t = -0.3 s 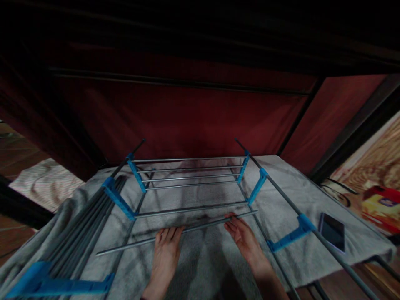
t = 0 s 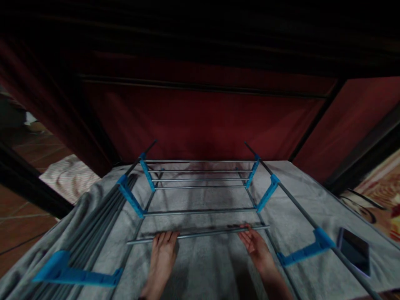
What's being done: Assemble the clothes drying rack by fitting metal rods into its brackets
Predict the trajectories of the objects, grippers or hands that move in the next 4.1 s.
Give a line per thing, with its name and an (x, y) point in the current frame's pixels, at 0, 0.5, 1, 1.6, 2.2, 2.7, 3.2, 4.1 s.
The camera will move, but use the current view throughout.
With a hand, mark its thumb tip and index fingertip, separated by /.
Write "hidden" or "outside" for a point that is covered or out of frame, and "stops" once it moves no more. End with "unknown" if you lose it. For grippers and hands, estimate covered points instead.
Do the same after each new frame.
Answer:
gray metal rod: (200, 234) (203, 238) (206, 237) (207, 239) (207, 239) (203, 235) (201, 238) (213, 237)
left hand: (167, 250)/(179, 236) (150, 254)/(161, 239) (142, 253)/(151, 240) (146, 257)/(156, 242) (155, 251)/(163, 241) (171, 244)/(175, 239) (184, 246)/(184, 240) (167, 248)/(170, 243)
right hand: (249, 231)/(249, 230) (257, 229)/(258, 231) (257, 229)/(258, 230) (256, 232)/(256, 231) (254, 230)/(253, 230) (262, 222)/(265, 225) (261, 220)/(267, 227) (272, 224)/(273, 225)

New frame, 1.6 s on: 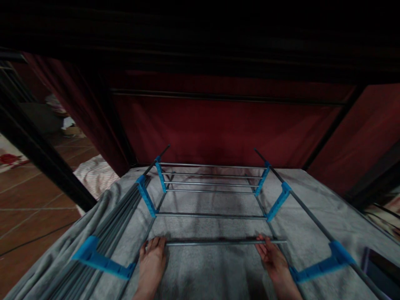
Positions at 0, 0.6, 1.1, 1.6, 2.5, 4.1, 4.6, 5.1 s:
gray metal rod: (214, 242) (215, 242) (211, 238) (209, 240) (221, 241) (214, 238) (200, 230) (192, 219)
left hand: (157, 253)/(166, 240) (165, 248)/(172, 240) (181, 244)/(184, 239) (193, 246)/(193, 241) (176, 246)/(179, 242) (157, 238)/(150, 236) (161, 218)/(160, 215) (173, 206)/(173, 204)
right hand: (266, 240)/(266, 240) (263, 238)/(262, 239) (271, 230)/(275, 234) (271, 228)/(277, 236) (283, 234)/(285, 234) unknown

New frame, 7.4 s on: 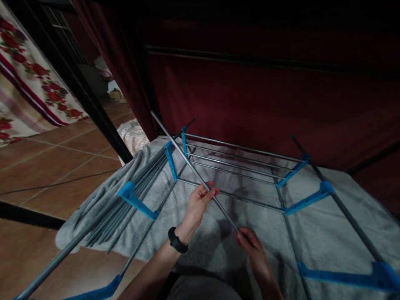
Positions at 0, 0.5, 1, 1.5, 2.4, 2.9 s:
gray metal rod: (202, 182) (209, 181) (212, 180) (217, 202) (220, 216) (217, 214)
left hand: (217, 190)/(214, 185) (220, 197)/(219, 190) (209, 196)/(206, 190) (211, 208)/(211, 204) (209, 217)/(212, 213) (205, 215)/(206, 212)
right hand: (240, 235)/(238, 232) (225, 237)/(223, 236) (244, 229)/(241, 229) (259, 222)/(256, 221) (287, 225)/(288, 227) (284, 223)/(284, 225)

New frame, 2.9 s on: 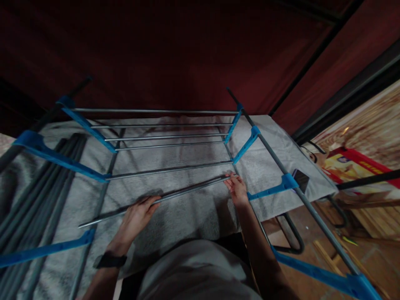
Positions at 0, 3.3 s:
gray metal rod: (172, 196) (181, 188)
left hand: (159, 203)/(162, 199) (141, 196)/(136, 195)

